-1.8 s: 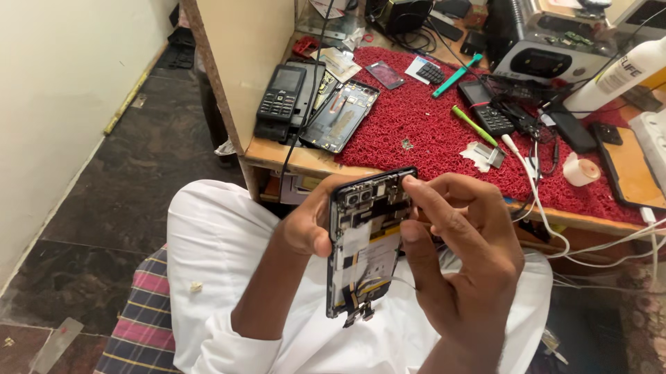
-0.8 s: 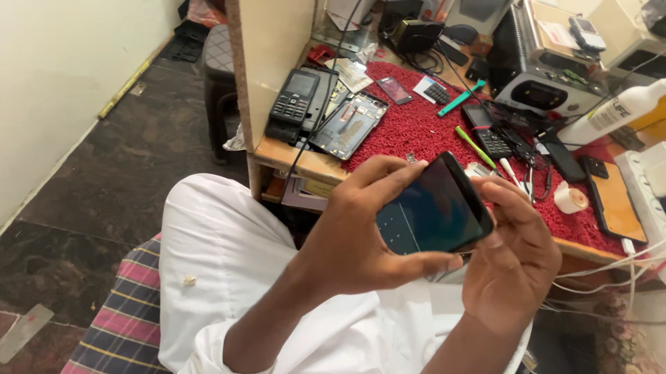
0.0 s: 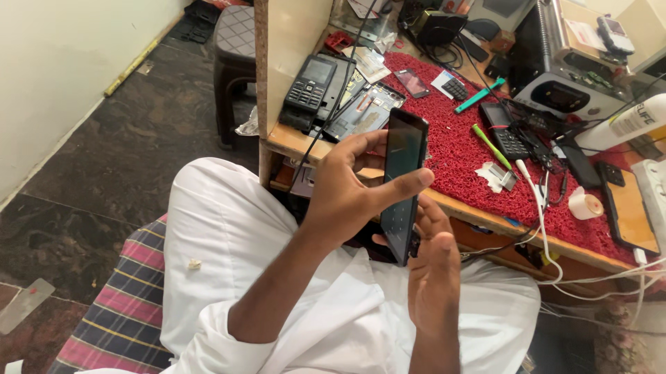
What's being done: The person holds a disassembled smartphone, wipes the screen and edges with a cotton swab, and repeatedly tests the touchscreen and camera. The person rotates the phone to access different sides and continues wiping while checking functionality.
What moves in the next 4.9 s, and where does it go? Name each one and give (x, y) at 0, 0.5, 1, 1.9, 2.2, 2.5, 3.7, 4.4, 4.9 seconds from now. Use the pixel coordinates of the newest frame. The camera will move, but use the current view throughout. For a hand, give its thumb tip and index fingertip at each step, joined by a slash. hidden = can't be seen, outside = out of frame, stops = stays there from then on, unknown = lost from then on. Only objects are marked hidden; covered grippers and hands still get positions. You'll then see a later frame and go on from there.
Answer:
disassembled black smartphone: (402, 182) (416, 190) (439, 203) (450, 205) (451, 208) (454, 210) (455, 210) (461, 213) (463, 213)
left hand: (427, 175)/(407, 142) (448, 202)/(402, 154) (421, 205)/(416, 165) (437, 226)/(428, 161) (431, 220)/(428, 169) (430, 221)/(431, 175) (435, 228)/(431, 169) (439, 233)/(438, 168) (428, 226)/(441, 171)
right hand: (450, 236)/(417, 196) (448, 231)/(412, 203) (451, 244)/(435, 217) (443, 250)/(447, 218) (444, 260)/(446, 218) (444, 266)/(446, 223) (447, 262)/(452, 222) (453, 255)/(459, 224) (457, 263)/(460, 223)

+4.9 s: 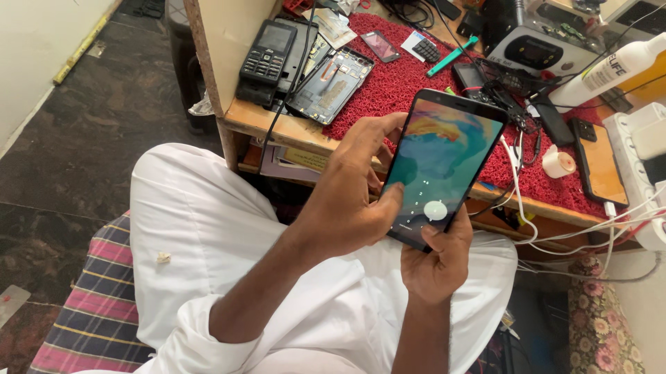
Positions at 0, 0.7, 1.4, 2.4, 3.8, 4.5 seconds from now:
disassembled black smartphone: (438, 169) (441, 170) (440, 165) (436, 167) (411, 155) (430, 180)
left hand: (394, 188)/(405, 113) (398, 191)/(406, 115) (394, 195)/(406, 99) (429, 200)/(399, 109) (440, 196)/(374, 119) (437, 236)/(414, 133)
right hand: (434, 234)/(435, 185) (434, 231)/(433, 185) (436, 226)/(434, 183) (431, 228)/(434, 188) (396, 229)/(441, 183) (470, 252)/(470, 186)

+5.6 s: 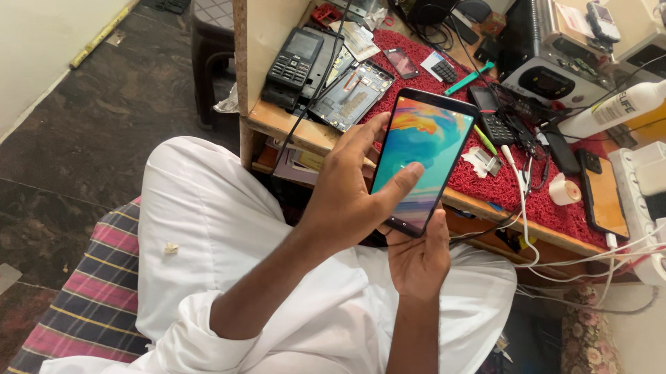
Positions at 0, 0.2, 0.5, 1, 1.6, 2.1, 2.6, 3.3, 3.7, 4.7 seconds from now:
left hand: (419, 167)/(386, 110) (403, 170)/(387, 114) (400, 170)/(392, 114) (395, 166)/(391, 113) (398, 164)/(392, 114) (399, 162)/(393, 112) (399, 162)/(394, 113) (397, 162)/(389, 109) stops
right hand: (444, 216)/(420, 186) (448, 212)/(416, 184) (457, 210)/(418, 181) (477, 214)/(421, 175) (481, 215)/(419, 174) (482, 214)/(421, 172) (483, 216)/(420, 172) (458, 212)/(422, 169) (399, 228)/(418, 171) (416, 227)/(423, 168)

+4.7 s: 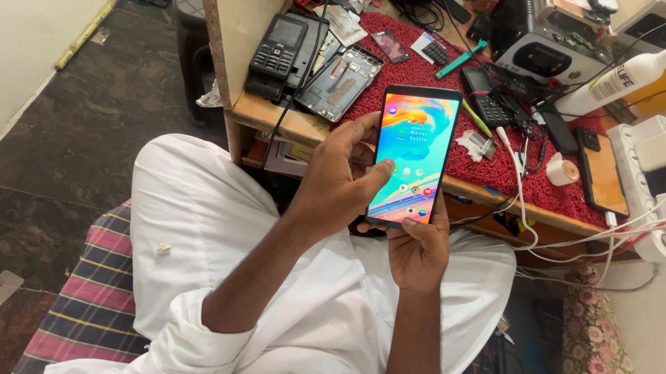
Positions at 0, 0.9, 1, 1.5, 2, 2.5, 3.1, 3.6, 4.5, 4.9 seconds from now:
disassembled black smartphone: (413, 159) (413, 158) (413, 158) (413, 157) (413, 156) (430, 160) (461, 174) (416, 172) (404, 187) (418, 189)
left hand: (389, 164)/(384, 114) (389, 164)/(386, 115) (389, 164)/(386, 115) (388, 162)/(390, 113) (391, 160)/(389, 112) (402, 171)/(398, 107) (436, 216)/(421, 123) (411, 233)/(409, 121) (399, 252)/(413, 145) (406, 260)/(410, 142)
right hand: (411, 222)/(417, 168) (405, 218)/(418, 169) (407, 218)/(419, 170) (406, 219)/(416, 170) (439, 207)/(419, 166) (472, 212)/(442, 171) (487, 242)/(448, 189) (437, 250)/(438, 201) (410, 251)/(433, 202) (417, 240)/(440, 195)

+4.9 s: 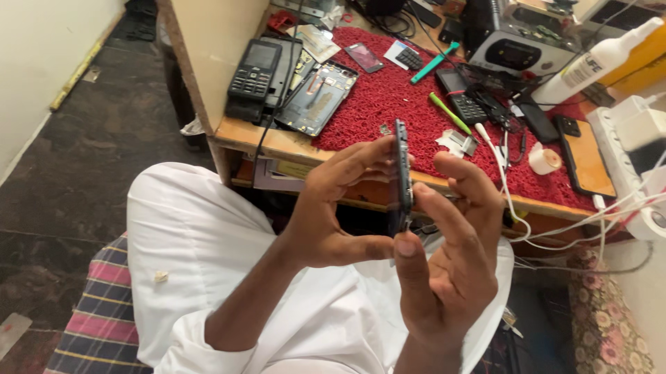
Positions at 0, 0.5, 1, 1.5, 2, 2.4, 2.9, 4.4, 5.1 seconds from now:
disassembled black smartphone: (402, 187) (384, 180) (381, 183) (390, 184) (393, 186) (397, 189) (409, 193) (407, 190) (392, 185)
left hand: (399, 255)/(391, 142) (393, 234)/(369, 127) (400, 228)/(370, 128) (413, 227)/(367, 131) (420, 234)/(373, 134) (418, 235)/(381, 136) (430, 239)/(381, 140) (435, 234)/(374, 135) (421, 229)/(373, 136)
right hand: (403, 236)/(421, 190) (392, 220)/(407, 190) (408, 212)/(420, 185) (434, 212)/(443, 181) (438, 216)/(451, 176) (448, 220)/(449, 179) (466, 218)/(448, 172) (457, 215)/(459, 184) (466, 212)/(473, 178)

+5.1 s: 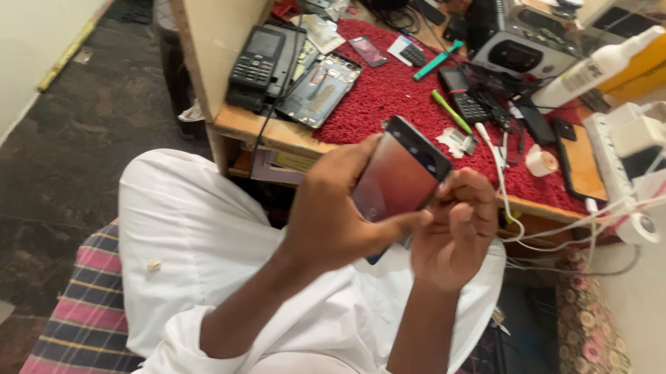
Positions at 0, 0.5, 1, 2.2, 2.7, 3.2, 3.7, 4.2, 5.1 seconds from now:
disassembled black smartphone: (395, 182) (370, 180) (373, 197) (366, 261) (365, 251) (386, 276) (416, 243) (412, 241) (407, 231)
small white cotton wipe: (450, 140) (454, 139) (480, 142) (478, 222) (481, 214) (451, 187) (512, 199) (514, 227) (510, 191)
left hand: (422, 222)/(381, 137) (382, 194)/(376, 131) (371, 221)/(383, 140) (280, 247)/(418, 196) (275, 232)/(404, 210) (329, 293)/(410, 220) (415, 342)/(409, 167) (418, 348)/(404, 159) (444, 313)/(390, 142)
right hand: (461, 208)/(469, 178) (460, 155)/(464, 147) (494, 132)/(486, 138) (537, 272)/(489, 240) (449, 250)/(499, 196) (443, 224)/(467, 213) (492, 230)/(502, 233) (487, 250)/(494, 235) (522, 220)/(494, 202)

